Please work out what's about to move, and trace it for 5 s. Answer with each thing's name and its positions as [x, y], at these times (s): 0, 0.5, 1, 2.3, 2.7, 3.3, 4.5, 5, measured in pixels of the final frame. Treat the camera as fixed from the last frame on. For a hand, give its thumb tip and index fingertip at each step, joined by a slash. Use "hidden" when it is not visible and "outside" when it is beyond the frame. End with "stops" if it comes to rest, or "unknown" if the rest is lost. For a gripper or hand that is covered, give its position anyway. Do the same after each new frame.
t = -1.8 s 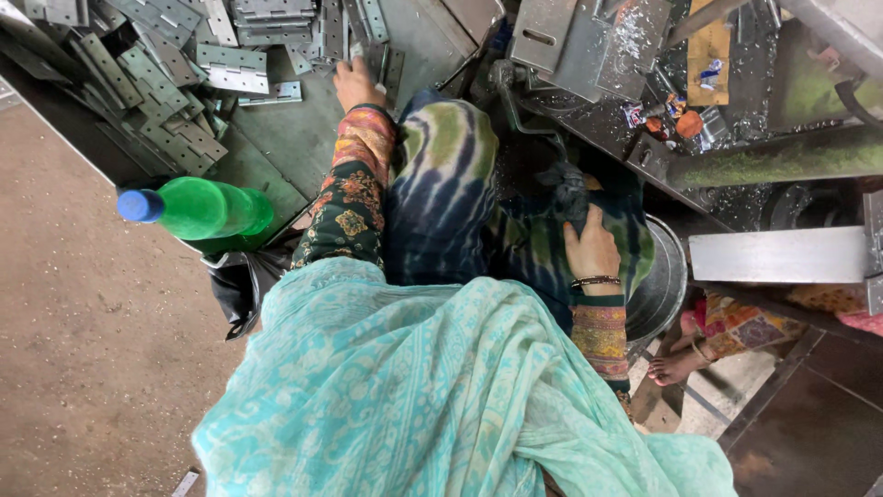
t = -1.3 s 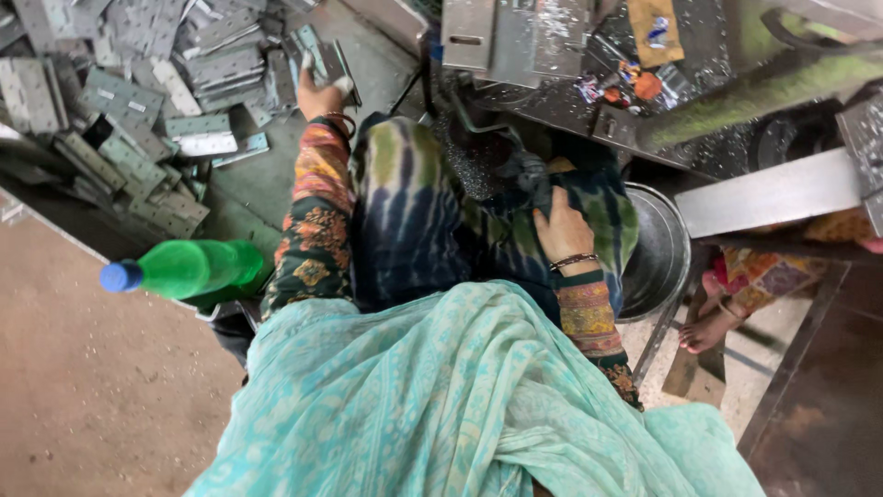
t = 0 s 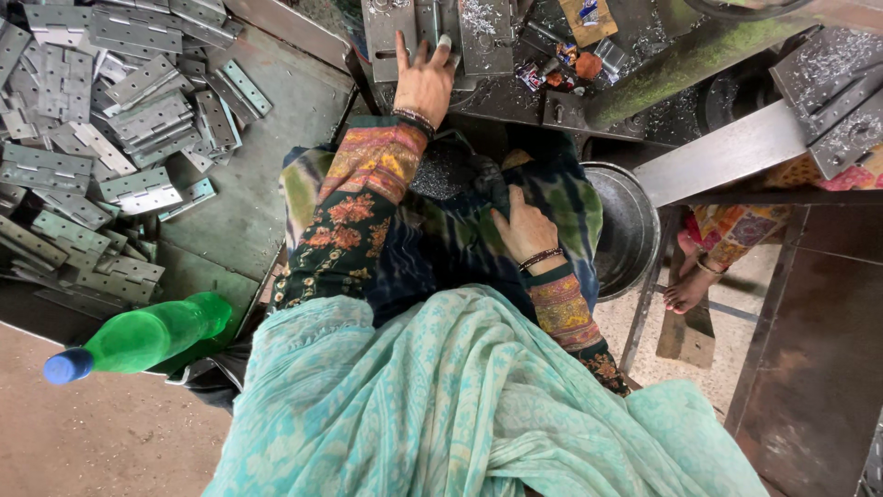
cloth-wrapped metal lever handle: [490, 184] [492, 189] [489, 194] [491, 184] [486, 196] [492, 173] hidden [485, 165]
steel butt hinge: [439, 28] [427, 19] hidden hidden hidden [446, 49] [450, 35] [441, 31]
left hand: [435, 80]/[455, 57] [430, 63]/[429, 45] [434, 52]/[430, 46] [425, 24]/[422, 20] [429, 16]/[425, 9] [433, 110]/[434, 92] [418, 59]/[422, 24] [441, 75]/[432, 70]
right hand: [495, 215]/[515, 188] [497, 219]/[517, 200] [491, 223]/[511, 207] [499, 220]/[518, 199] [491, 232]/[510, 206] [499, 207]/[515, 185] [469, 105]/[456, 76] [498, 177]/[508, 147]

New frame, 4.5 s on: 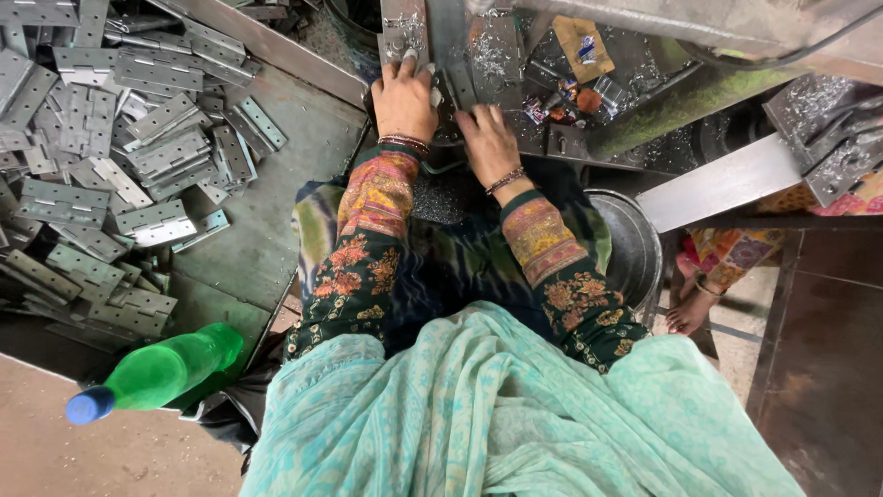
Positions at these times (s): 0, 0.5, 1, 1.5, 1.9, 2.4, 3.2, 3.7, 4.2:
cloth-wrapped metal lever handle: hidden [487, 197] [494, 221] [492, 223] [487, 222] [482, 227] [483, 217] stops
steel butt hinge: [453, 79] [444, 74] [443, 63] [436, 54] hidden hidden hidden hidden hidden
steel butt hinge: [257, 126] [257, 126] [257, 126] [257, 126] [257, 126] [257, 126] [257, 126] [234, 112] [281, 108]
left hand: [422, 99]/[426, 68] [444, 113]/[435, 108] [436, 106]/[435, 93] [424, 105]/[427, 87] [429, 62]/[424, 56] [430, 77]/[424, 68] [389, 72]/[387, 64] [260, 134]/[247, 125] [271, 126]/[272, 108]
right hand: [470, 140]/[458, 115] [500, 208]/[508, 180] [499, 251]/[516, 230] [497, 254]/[513, 232] [491, 256]/[508, 233] [488, 253]/[505, 228] [493, 245]/[507, 217] stops

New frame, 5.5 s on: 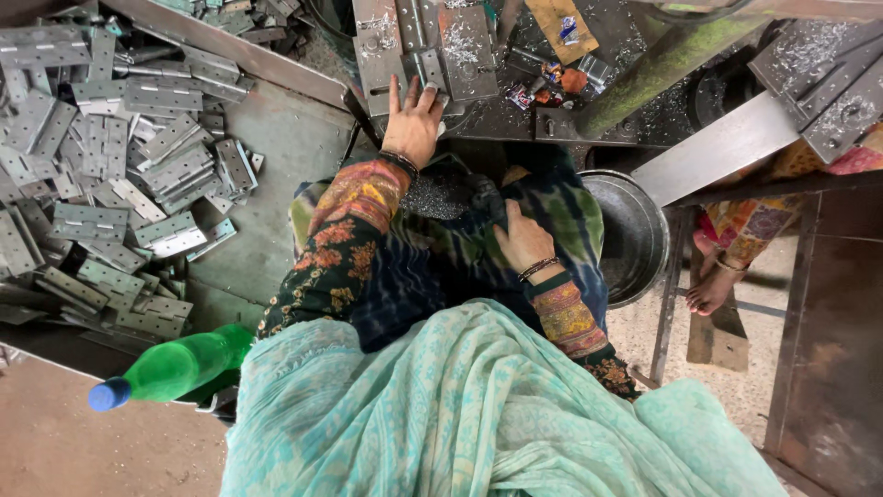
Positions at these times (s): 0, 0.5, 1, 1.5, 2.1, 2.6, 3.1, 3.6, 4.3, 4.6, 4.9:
steel butt hinge: [426, 73] [433, 76] [429, 67] [427, 73] [430, 60] [428, 48] [424, 44] [427, 45] [426, 42] [426, 39] [426, 31]
left hand: [433, 123]/[439, 98] [436, 131]/[444, 106] [432, 125]/[432, 113] [432, 124]/[441, 101] [426, 115]/[438, 101] [418, 94]/[419, 84] [415, 84]/[418, 58] [417, 86]/[416, 68] [415, 84]/[416, 57] stops
right hand: [496, 228]/[510, 200] [495, 229]/[511, 200] [498, 230]/[513, 199] [496, 227]/[513, 200] [499, 239]/[515, 215] [500, 226]/[517, 206] [498, 238]/[515, 222] [496, 238]/[513, 222] [499, 222]/[516, 206] [493, 240]/[509, 221] [499, 230]/[515, 214]

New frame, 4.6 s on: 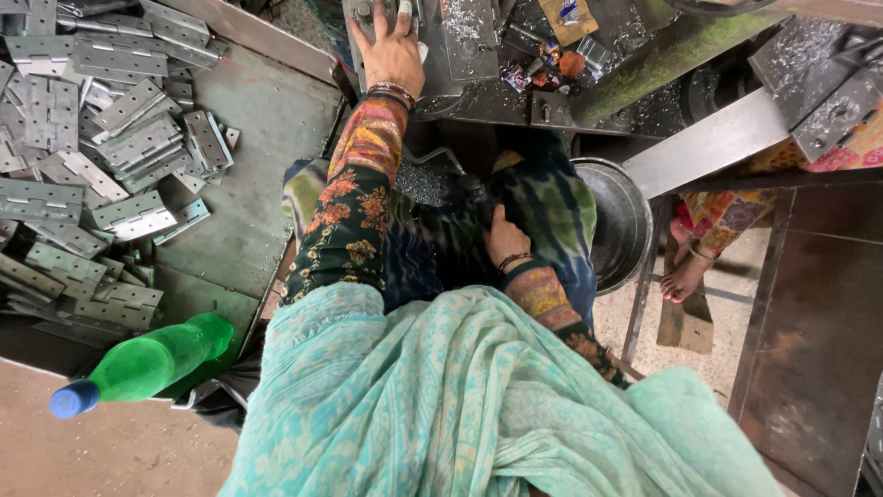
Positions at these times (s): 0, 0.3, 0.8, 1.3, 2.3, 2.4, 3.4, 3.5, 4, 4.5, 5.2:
cloth-wrapped metal lever handle: [475, 197] [483, 187] [482, 179] [478, 173] hidden hidden [482, 202] [488, 196] [482, 195] [474, 196] [480, 179]
steel butt hinge: [418, 8] [419, 0] [422, 65] [428, 56] [433, 57] [430, 45] [430, 18] [421, 16] [416, 14] [404, 10] hidden
steel butt hinge: [208, 141] [208, 141] [208, 141] [208, 141] [208, 141] [208, 141] [208, 141] [208, 141] [208, 141] [208, 141] [182, 132]
left hand: [410, 56]/[411, 25] [409, 54]/[407, 28] [420, 111]/[417, 94] [404, 71]/[392, 59] [441, 95]/[423, 73] [436, 87]/[420, 75] [418, 64]/[415, 42] [410, 62]/[408, 46] [412, 66]/[409, 54] [413, 58]/[407, 32] [231, 152]/[206, 140]
right hand: [483, 230]/[500, 210] [491, 221]/[508, 205] [490, 211]/[509, 191] [497, 158]/[508, 138] [468, 128]/[465, 92] [478, 158]/[484, 126] [488, 232]/[503, 204] [496, 232]/[511, 202] [490, 230]/[505, 202] [485, 229]/[498, 209] [493, 212]/[508, 181]

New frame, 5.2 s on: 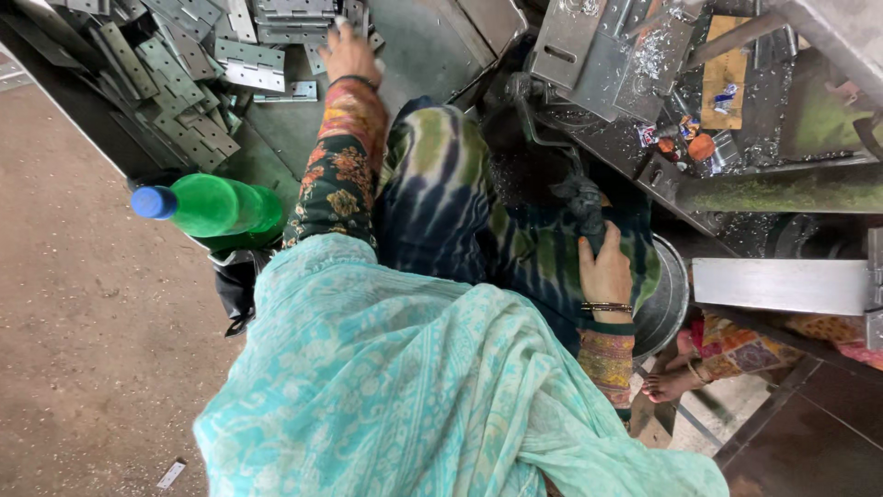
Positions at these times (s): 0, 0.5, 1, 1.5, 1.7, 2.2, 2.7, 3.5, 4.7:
cloth-wrapped metal lever handle: [585, 204] [585, 204] [586, 206] [584, 207] [584, 208] [593, 208] [590, 209] [571, 225] [570, 222]
steel butt hinge: [353, 22] [361, 66] [366, 103] [362, 87] [364, 84] [653, 67] [640, 54] [649, 42] [643, 39]
steel butt hinge: hidden [386, 77] [388, 113] [383, 99] stops
left hand: [372, 63]/[357, 41] [376, 118]/[378, 99] [373, 119]/[348, 101] [361, 107]/[349, 80] [365, 99]/[343, 69] [575, 87]/[597, 71] [588, 107]/[587, 92] [573, 96]/[567, 90] [584, 74]/[587, 58]
right hand: [583, 239]/[609, 220] [585, 237]/[609, 219] [583, 238]/[608, 220] [580, 240]/[606, 221] [582, 241]/[607, 223] [586, 239]/[613, 221] [583, 239]/[609, 221] [563, 250]/[587, 244] [563, 250]/[586, 240]

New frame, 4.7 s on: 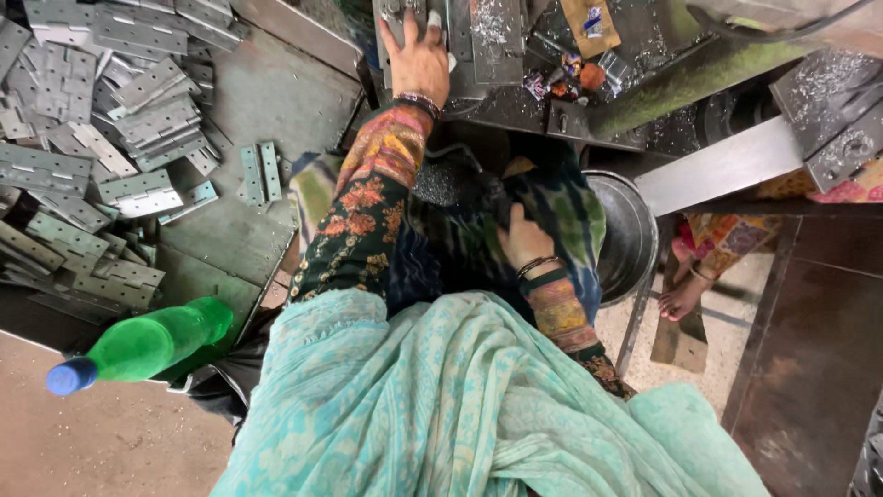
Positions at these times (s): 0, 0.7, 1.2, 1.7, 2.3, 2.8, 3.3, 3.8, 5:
cloth-wrapped metal lever handle: [494, 197] [498, 191] [492, 199] [502, 185] [501, 183] [501, 180] [503, 179] [496, 176] [491, 207]
steel butt hinge: [444, 21] [445, 18] [446, 7] [451, 33] [451, 20] [448, 17] [451, 55] [465, 71] [453, 35]
left hand: [434, 60]/[431, 44] [433, 56]/[435, 24] [433, 50]/[434, 26] [445, 96]/[447, 63] [467, 101]/[441, 73] [472, 76]/[437, 57] [438, 116]/[439, 103] [444, 61]/[432, 50] [450, 76]/[441, 75]
right hand: [499, 226]/[516, 208] [504, 226]/[522, 205] [497, 230]/[513, 208] [505, 215]/[526, 190] [506, 216]/[526, 186] [506, 212]/[525, 183] [502, 205]/[526, 177] [513, 125]/[525, 97] [490, 235]/[513, 207]

